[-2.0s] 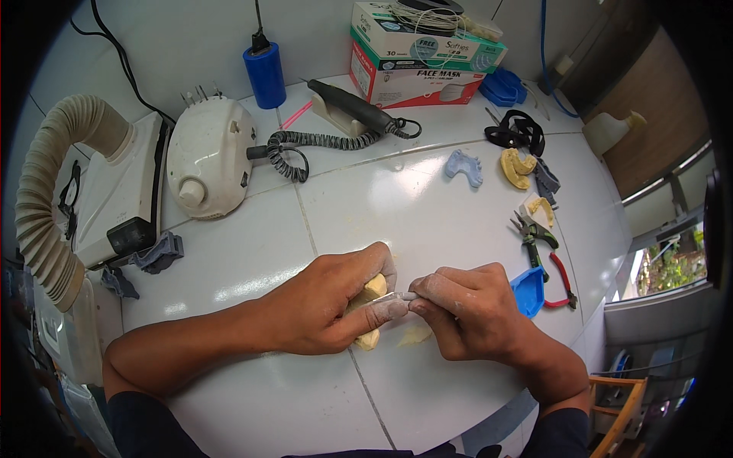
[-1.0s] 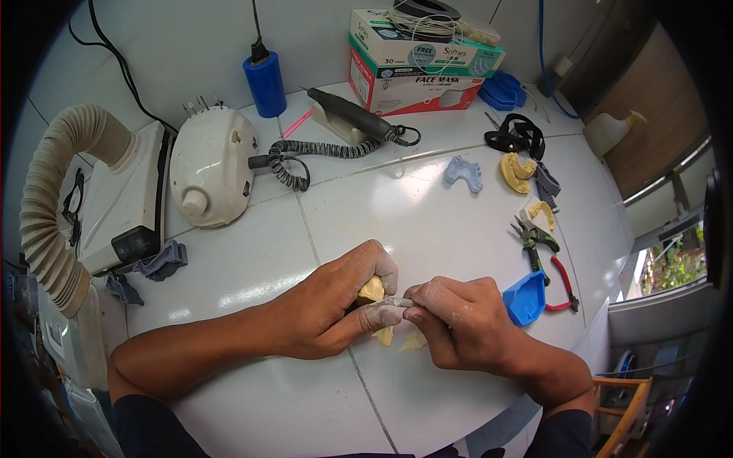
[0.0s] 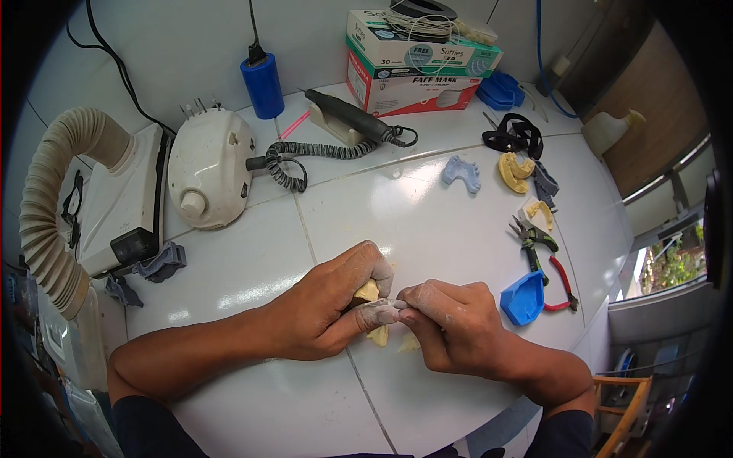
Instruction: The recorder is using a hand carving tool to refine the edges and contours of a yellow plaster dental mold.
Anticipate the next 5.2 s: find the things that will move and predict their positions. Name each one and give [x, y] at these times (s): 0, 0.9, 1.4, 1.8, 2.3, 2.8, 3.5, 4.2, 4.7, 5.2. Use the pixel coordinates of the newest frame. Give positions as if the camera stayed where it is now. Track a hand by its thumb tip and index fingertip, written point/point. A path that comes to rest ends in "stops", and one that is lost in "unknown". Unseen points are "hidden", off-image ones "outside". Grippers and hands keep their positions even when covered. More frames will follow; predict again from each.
yellow plaster dental mold: [371, 309] [366, 312] [365, 312] [361, 315] [359, 319] [360, 322] [366, 306] [372, 302] [374, 301] [356, 310]
metal hand carving knife: [397, 303] [396, 303] [396, 305] [395, 308] [395, 306] [396, 299] [401, 287] [402, 294] [404, 294] [404, 308]
left hand: [390, 318]/[383, 292] [395, 318]/[381, 294] [390, 319]/[378, 294] [394, 325]/[382, 296] [392, 331]/[381, 305] [395, 333]/[386, 311] [398, 309]/[380, 292] [381, 295]/[393, 278] [378, 295]/[399, 273] [389, 334]/[379, 303]
right hand: [397, 313]/[404, 309] [397, 312]/[401, 306] [396, 316]/[397, 306] [396, 317]/[397, 310] [396, 316]/[403, 312] [399, 309]/[405, 303] [407, 297]/[412, 293] [410, 304]/[422, 301] [411, 304]/[424, 300] [410, 314]/[431, 310]

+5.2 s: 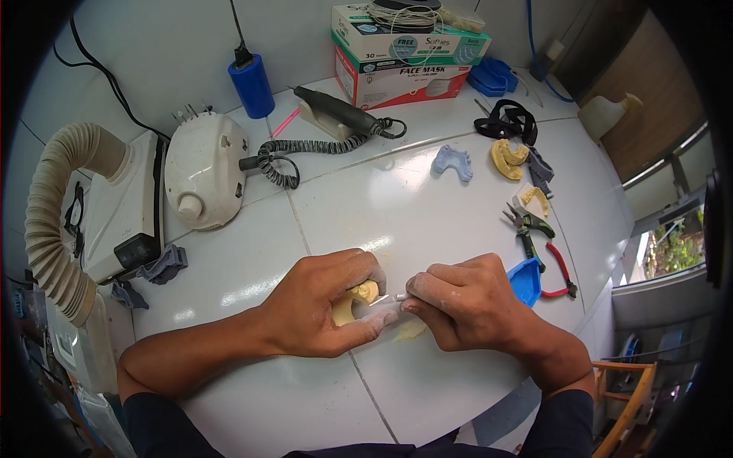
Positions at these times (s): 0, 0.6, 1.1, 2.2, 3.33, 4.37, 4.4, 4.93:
yellow plaster dental mold: [352, 302] [354, 308] [356, 308] hidden [357, 314] [363, 311] stops

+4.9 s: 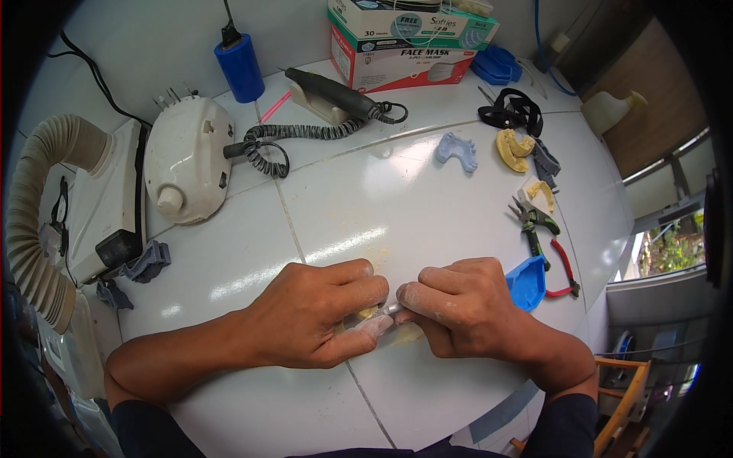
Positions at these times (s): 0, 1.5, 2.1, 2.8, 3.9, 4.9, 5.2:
yellow plaster dental mold: [360, 314] [360, 316] [355, 314] [358, 304] [365, 299] [364, 304] [360, 300]
metal hand carving knife: [391, 308] [391, 306] [395, 308] [397, 299] [397, 293] stops
left hand: [370, 333]/[365, 309] [376, 329]/[360, 314] [368, 336]/[368, 301] [373, 326]/[370, 291] [371, 313]/[370, 285] [376, 310]/[373, 287] [373, 315]/[372, 286]
right hand: [404, 313]/[416, 307] [407, 308]/[414, 302] [406, 313]/[422, 306] [406, 305]/[425, 297] [408, 298]/[421, 291] [405, 297]/[418, 293] [411, 296]/[424, 292]

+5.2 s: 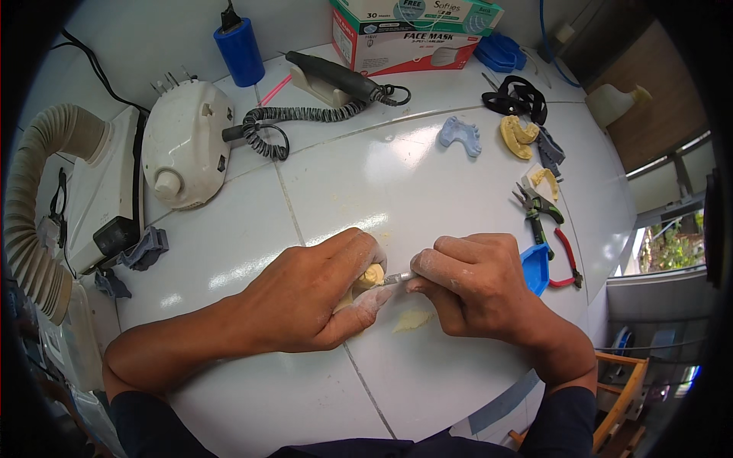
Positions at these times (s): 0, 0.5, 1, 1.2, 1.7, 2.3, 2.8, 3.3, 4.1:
right hand: [413, 282]/[427, 278] [413, 285]/[427, 279] [411, 287]/[428, 282] [412, 288]/[426, 282] [411, 289]/[430, 285] [406, 296]/[422, 289] stops

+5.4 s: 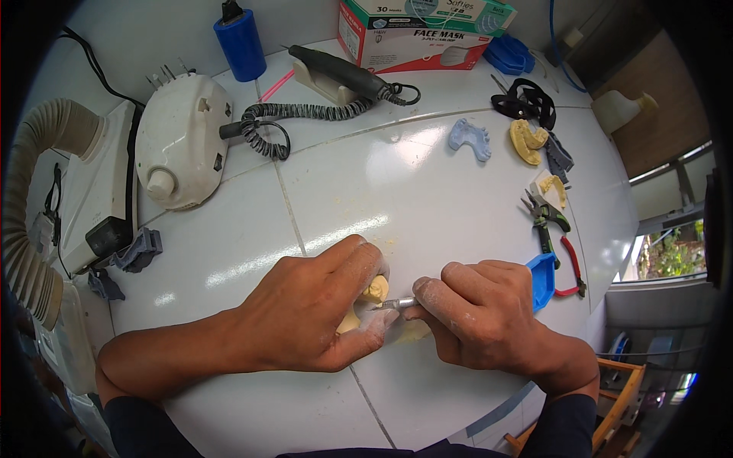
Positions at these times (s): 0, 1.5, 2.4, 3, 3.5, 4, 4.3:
left hand: [377, 323]/[372, 284] [382, 322]/[376, 280] [381, 321]/[376, 285] [378, 327]/[374, 292] [377, 333]/[375, 292] [380, 330]/[371, 298] [380, 330]/[371, 302]

